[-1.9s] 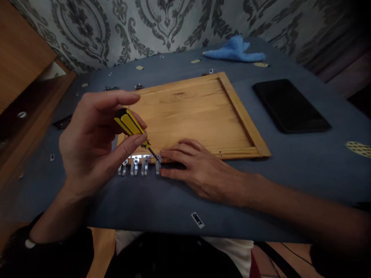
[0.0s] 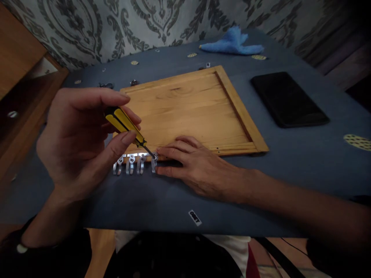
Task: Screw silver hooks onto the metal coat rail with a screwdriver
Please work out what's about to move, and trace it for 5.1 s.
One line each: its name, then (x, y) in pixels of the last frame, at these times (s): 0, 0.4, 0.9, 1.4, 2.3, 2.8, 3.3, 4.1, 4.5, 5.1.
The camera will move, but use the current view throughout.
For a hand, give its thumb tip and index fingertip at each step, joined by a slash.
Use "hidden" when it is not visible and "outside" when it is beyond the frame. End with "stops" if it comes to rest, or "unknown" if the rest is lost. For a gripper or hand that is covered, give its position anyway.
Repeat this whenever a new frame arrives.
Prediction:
left hand: (138, 138)/(128, 95) (146, 142)/(121, 94) (144, 140)/(122, 95) (146, 137)/(130, 93) (142, 134)/(130, 89) (145, 136)/(131, 87) (144, 137)/(135, 91) (134, 142)/(100, 94) (140, 143)/(111, 100) (147, 139)/(131, 88)

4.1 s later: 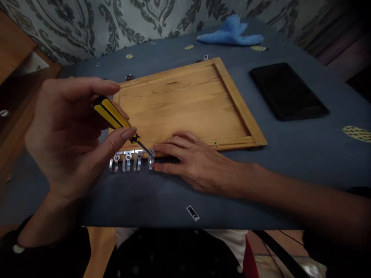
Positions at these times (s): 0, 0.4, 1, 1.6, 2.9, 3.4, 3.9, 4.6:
left hand: (125, 137)/(85, 85) (132, 138)/(98, 92) (141, 135)/(119, 78) (136, 133)/(121, 76) (135, 139)/(106, 76) (138, 127)/(124, 80) (143, 144)/(119, 86) (141, 138)/(124, 87)

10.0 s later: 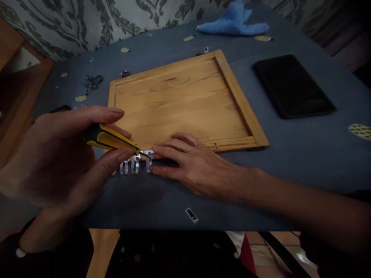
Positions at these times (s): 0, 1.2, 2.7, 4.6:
yellow and black screwdriver: (119, 142) (89, 130) (99, 133) (86, 128)
left hand: (120, 151)/(114, 110) (105, 135)/(88, 93) (116, 139)/(109, 95) (99, 137)/(72, 95)
right hand: (165, 170)/(150, 169) (170, 168)/(150, 169) stops

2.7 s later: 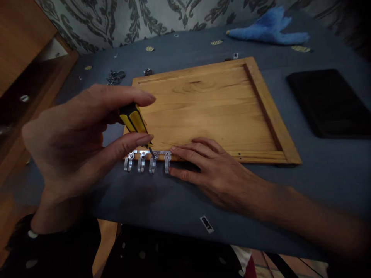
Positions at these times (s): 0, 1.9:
yellow and black screwdriver: (138, 128) (126, 122)
left hand: (149, 136)/(161, 92) (132, 132)/(124, 88)

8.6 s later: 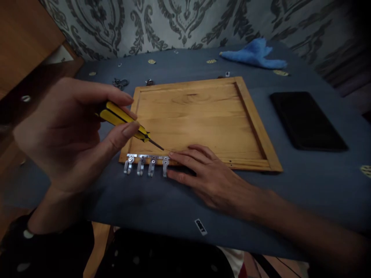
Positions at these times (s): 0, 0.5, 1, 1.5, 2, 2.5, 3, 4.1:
yellow and black screwdriver: hidden (145, 134) (153, 139) (138, 118) (128, 111) (127, 112) (128, 112) (112, 108)
right hand: (187, 176)/(166, 172) (193, 176)/(168, 156) (194, 172)/(171, 147) (194, 171)/(170, 153) (184, 161)/(166, 153) (148, 183)/(141, 143) (153, 174)/(141, 145) (150, 178)/(146, 134)

